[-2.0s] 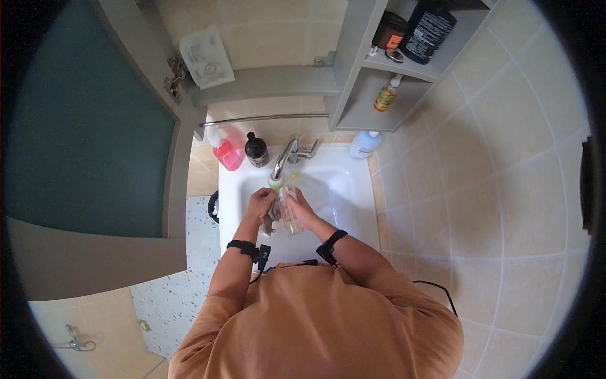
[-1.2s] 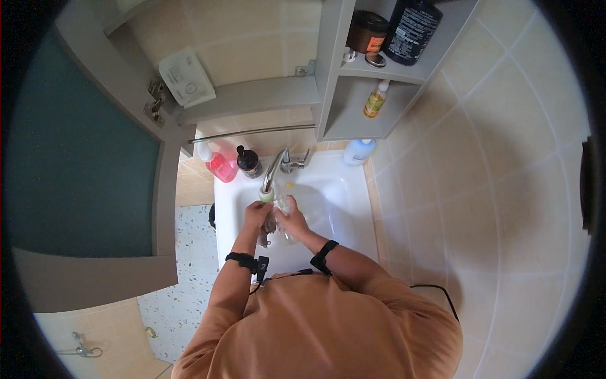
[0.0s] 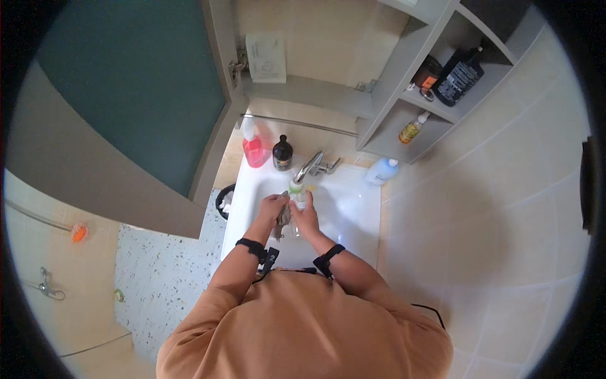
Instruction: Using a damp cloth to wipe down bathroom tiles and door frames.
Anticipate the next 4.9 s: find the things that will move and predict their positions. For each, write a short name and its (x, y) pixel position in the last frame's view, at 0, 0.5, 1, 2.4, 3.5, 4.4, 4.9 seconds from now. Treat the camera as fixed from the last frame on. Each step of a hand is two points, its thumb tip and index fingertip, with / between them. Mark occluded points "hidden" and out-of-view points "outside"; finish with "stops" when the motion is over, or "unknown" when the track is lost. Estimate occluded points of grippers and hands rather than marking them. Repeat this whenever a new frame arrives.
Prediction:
gray cloth: (282, 218) (282, 220) (285, 214) (289, 230) (279, 235) (277, 242) (273, 240)
clear plastic pump bottle: (298, 214) (298, 217) (298, 217) (301, 222) (296, 209) (342, 214) (375, 190)
left hand: (287, 198)/(287, 199) (288, 199)/(287, 199) (289, 196)/(285, 195) (295, 203)/(292, 207) (297, 220)/(292, 209) (293, 225)/(292, 227) (283, 222)/(277, 218)
right hand: (290, 203)/(308, 192) (290, 202)/(307, 194) (293, 196)/(308, 190) (299, 201)/(298, 201) (306, 194)/(297, 198) (332, 225)/(348, 205) (367, 190)/(386, 184)

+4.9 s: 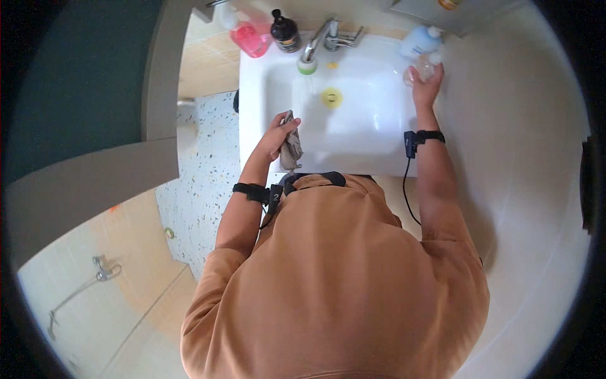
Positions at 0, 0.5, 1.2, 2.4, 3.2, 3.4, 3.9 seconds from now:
gray cloth: (291, 144) (289, 133) (307, 112) (294, 92) (305, 100) (306, 95) (315, 112)
left hand: (298, 121)/(293, 115) (294, 116)/(284, 111) (297, 81)/(303, 80) (279, 83)/(296, 84) (294, 77)/(304, 72) (296, 67)/(302, 66) (317, 103)/(315, 94)
right hand: (410, 67)/(436, 62) (416, 68)/(444, 63) (298, 90)/(309, 76) (286, 98)/(293, 76) (305, 84)/(314, 69) (324, 85)/(331, 72) (361, 40)/(365, 30)

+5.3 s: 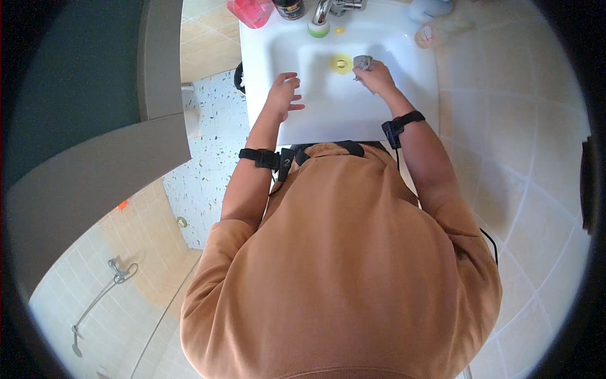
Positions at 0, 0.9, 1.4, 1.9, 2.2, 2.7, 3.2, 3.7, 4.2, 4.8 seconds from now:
gray cloth: (362, 64) (365, 68) (338, 100) (332, 151) (301, 195) (259, 263) (231, 296) (211, 316) (220, 367) outside
left hand: (298, 79)/(296, 76) (303, 74)/(304, 73) (322, 101)/(325, 89) (316, 166)/(308, 146) (314, 207)/(276, 177) (253, 271)/(256, 263) (226, 305)/(224, 302) (276, 321)/(278, 322) (281, 323)/(284, 325) (280, 376)/outside
right hand: (349, 70)/(357, 70) (351, 68)/(366, 61) (358, 105)/(356, 89) (343, 159)/(335, 135) (304, 203)/(287, 175) (269, 264)/(254, 251) (231, 296)/(228, 290) (203, 317)/(210, 317) (221, 363)/(218, 366) outside

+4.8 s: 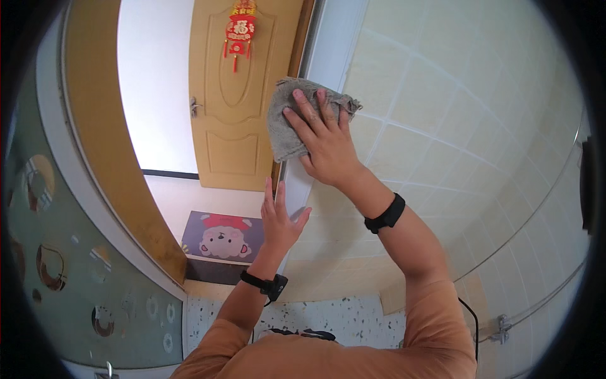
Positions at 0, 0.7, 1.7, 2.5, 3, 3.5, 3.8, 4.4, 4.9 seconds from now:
gray cloth: (301, 116) hidden (300, 194) (353, 6) (327, 97) (305, 169) (284, 231) (302, 186) (283, 230)
left hand: (304, 209)/(280, 184) (305, 222)/(280, 197) (310, 220)/(287, 194) (345, 19)/(328, 0) outside (299, 184)/(293, 162) (280, 242)/(278, 228) (293, 195)/(292, 181) (283, 236)/(280, 222)
right hand: (306, 149)/(292, 109) outside (326, 230)/(307, 211) (376, 219)/(373, 211) (374, 226)/(372, 216) (369, 227)/(367, 217) (361, 228)/(359, 216) (367, 236)/(366, 225) (340, 228)/(344, 207)

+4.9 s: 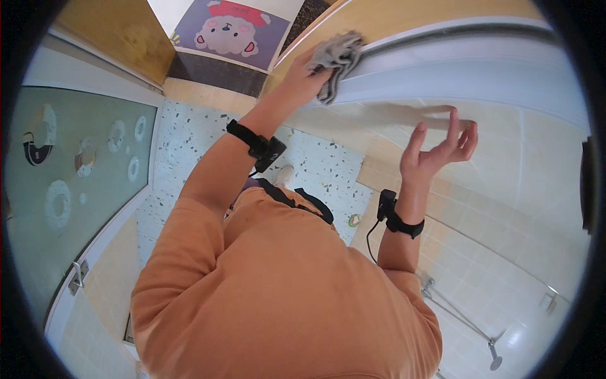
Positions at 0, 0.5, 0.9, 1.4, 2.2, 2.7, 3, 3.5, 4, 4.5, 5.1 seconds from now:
gray cloth: (336, 62) (376, 55) hidden (451, 41) (309, 72) (343, 43) (320, 80) (305, 96) (275, 101) (266, 103) (310, 103)
left hand: (332, 69)/(337, 49) (366, 67)/(374, 36) unknown
right hand: (425, 124)/(453, 111) (403, 120)/(438, 116) (392, 122)/(426, 118) (389, 117)/(418, 105) (401, 118)/(440, 114) (373, 130)/(393, 111) (341, 146)/(341, 130) (322, 161)/(315, 149) (315, 161)/(309, 153) (314, 158)/(309, 152) (301, 162)/(295, 155)

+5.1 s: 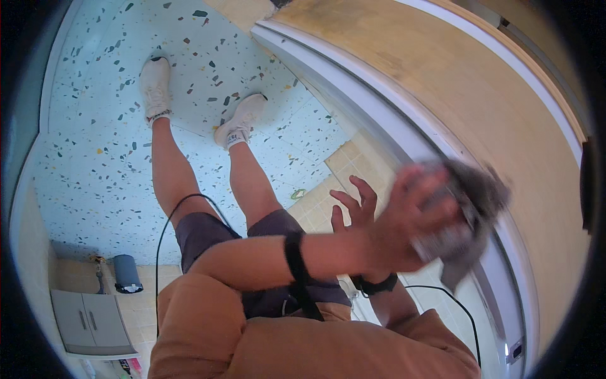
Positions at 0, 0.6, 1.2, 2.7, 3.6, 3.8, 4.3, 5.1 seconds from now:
gray cloth: (466, 213) (335, 84) (494, 303) (396, 108) (446, 166) (431, 139) (473, 171) (270, 36)
left hand: (440, 240)/(457, 226) (342, 106)/(342, 79) (470, 309)/(481, 308) (388, 138)/(389, 111) (424, 189)/(443, 161) (418, 160)/(427, 137) (454, 208)/(473, 179) (276, 35)/(270, 29)
right hand: (338, 210)/(335, 196) (334, 203)/(332, 188) (332, 210)/(332, 196) (321, 202)/(323, 187) (314, 196)/(318, 180) (317, 191)/(315, 177) (316, 190)/(315, 176) (311, 181)/(309, 170)

